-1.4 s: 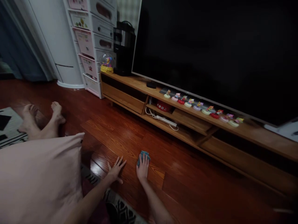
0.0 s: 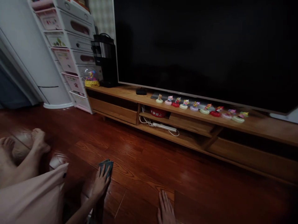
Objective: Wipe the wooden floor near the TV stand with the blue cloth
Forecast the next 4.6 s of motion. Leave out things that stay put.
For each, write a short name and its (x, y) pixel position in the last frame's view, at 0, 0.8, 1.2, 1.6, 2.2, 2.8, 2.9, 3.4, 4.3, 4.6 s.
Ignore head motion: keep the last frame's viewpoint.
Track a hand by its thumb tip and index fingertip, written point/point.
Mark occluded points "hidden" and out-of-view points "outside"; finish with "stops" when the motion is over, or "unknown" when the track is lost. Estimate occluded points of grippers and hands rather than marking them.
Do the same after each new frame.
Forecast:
blue cloth: (105, 170) (103, 161) (127, 183) (143, 197) (123, 192) (106, 185) (119, 189) (99, 181) (105, 185) (138, 206)
left hand: (108, 176)/(111, 167) (108, 163)/(108, 156) (124, 191)/(128, 177) (140, 214)/(148, 200) (123, 207)/(129, 191) (110, 193)/(113, 181) (121, 202)/(125, 189) (104, 186)/(106, 176) (110, 192)/(112, 181) (138, 222)/(143, 209)

